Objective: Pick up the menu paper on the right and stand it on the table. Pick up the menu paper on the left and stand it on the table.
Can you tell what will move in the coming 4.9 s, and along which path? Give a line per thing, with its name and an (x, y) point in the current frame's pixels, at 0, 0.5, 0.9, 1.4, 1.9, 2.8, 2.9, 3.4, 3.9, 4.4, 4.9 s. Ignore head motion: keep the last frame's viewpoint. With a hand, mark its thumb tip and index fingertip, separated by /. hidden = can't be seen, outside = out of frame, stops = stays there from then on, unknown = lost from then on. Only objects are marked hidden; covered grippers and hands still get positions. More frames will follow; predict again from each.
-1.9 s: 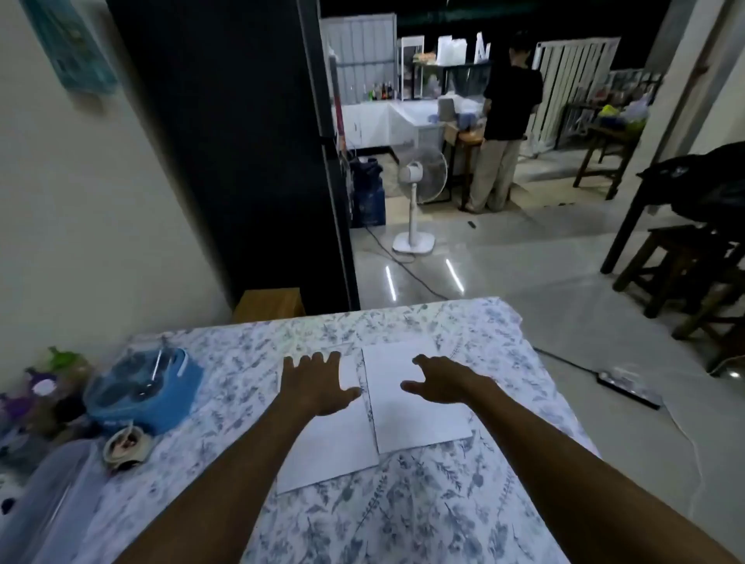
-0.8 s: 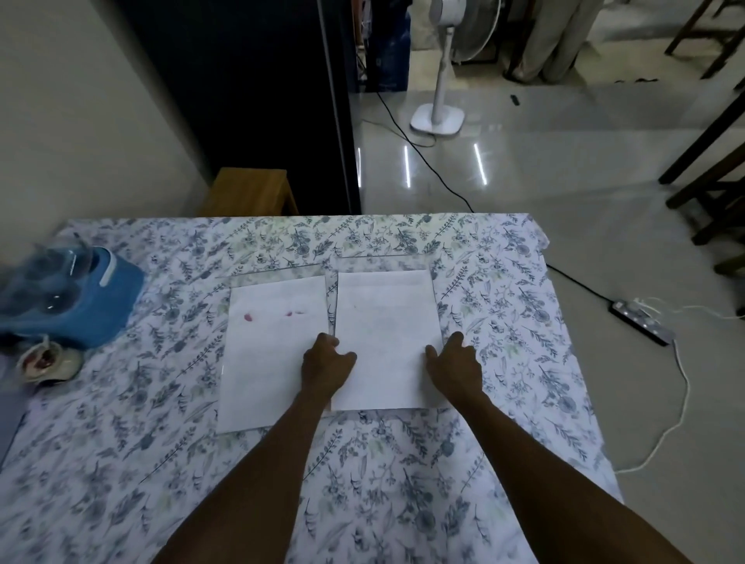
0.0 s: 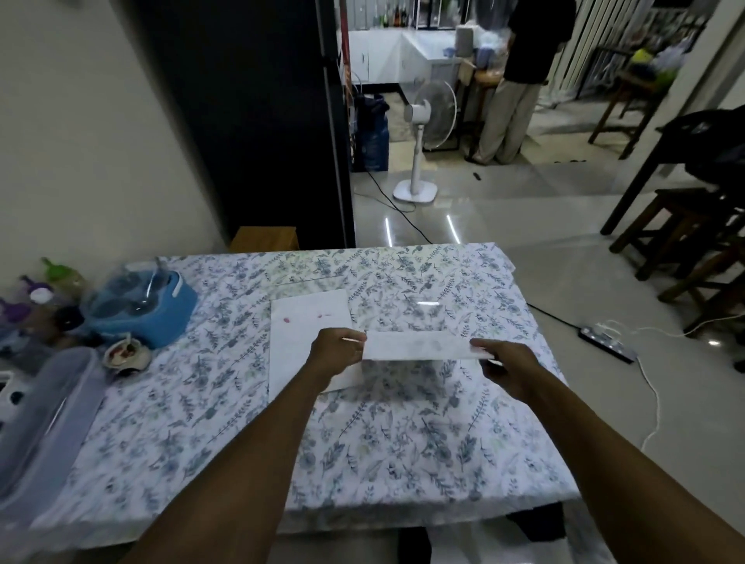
Thai food menu in clear stand: (424, 345) (414, 285) (409, 275) stops
Chinese food menu in clear stand: (304, 337) (304, 337) (304, 337) (304, 337) (304, 337) (292, 348) (285, 352) (256, 362) (254, 316) (263, 295) (267, 292)
left hand: (355, 350)/(362, 347) (366, 273)/(367, 274) (367, 258)/(363, 260) (368, 264)/(364, 262) (310, 325)/(304, 324) (244, 386)/(233, 369) (235, 388)/(224, 369) (184, 357)/(181, 359) (194, 276)/(185, 313) (225, 260)/(215, 269) (234, 266)/(220, 274)
right hand: (476, 345)/(472, 346) (456, 284)/(456, 283) (443, 279)/(446, 277) (444, 282)/(451, 280) (393, 323)/(421, 304) (332, 377)/(343, 363) (333, 378)/(339, 366) (300, 362)/(314, 355) (286, 293)/(310, 298) (290, 265)/(315, 269) (296, 276)/(320, 268)

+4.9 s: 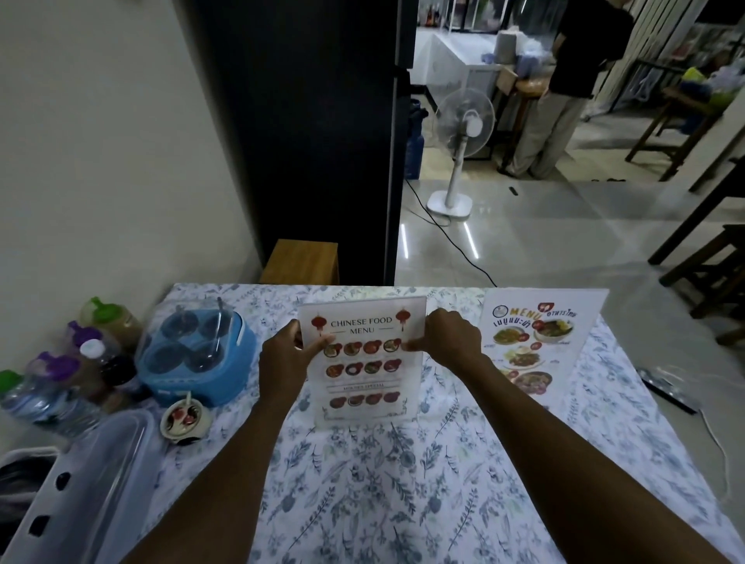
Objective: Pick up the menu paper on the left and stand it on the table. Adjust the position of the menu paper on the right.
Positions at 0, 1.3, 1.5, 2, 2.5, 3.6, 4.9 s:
Thai food menu in clear stand: (533, 348) (533, 348) (533, 348) (533, 348) (522, 347) (603, 273) (571, 244)
left hand: (334, 334)/(313, 341) (431, 408)/(395, 393) (483, 415)/(435, 401) (497, 398)/(451, 373) (482, 391)/(458, 377) (554, 310)/(546, 305) (531, 282)/(522, 286)
right hand: (403, 347)/(429, 336) (522, 406)/(540, 397) (554, 417)/(570, 409) (569, 405)/(583, 405) (553, 385)/(556, 384) (632, 317)/(635, 320) (589, 288)/(597, 291)

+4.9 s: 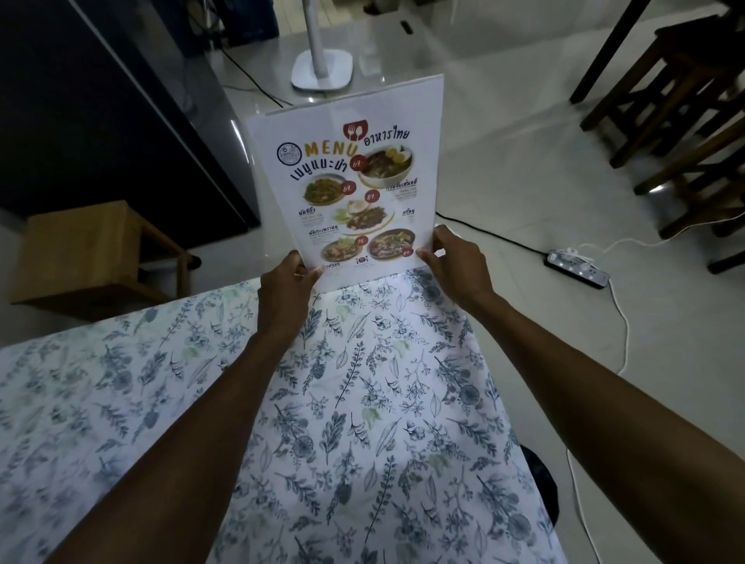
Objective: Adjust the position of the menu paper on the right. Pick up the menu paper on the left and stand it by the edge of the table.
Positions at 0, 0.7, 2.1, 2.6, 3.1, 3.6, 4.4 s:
Thai food menu in clear stand: (355, 194) (354, 193) (350, 210) (350, 210) (350, 210) (350, 210) hidden
left hand: (320, 268)/(307, 277) (323, 275)/(307, 272) outside outside outside outside outside
right hand: (419, 249)/(432, 251) (425, 267)/(442, 251) outside outside outside outside outside

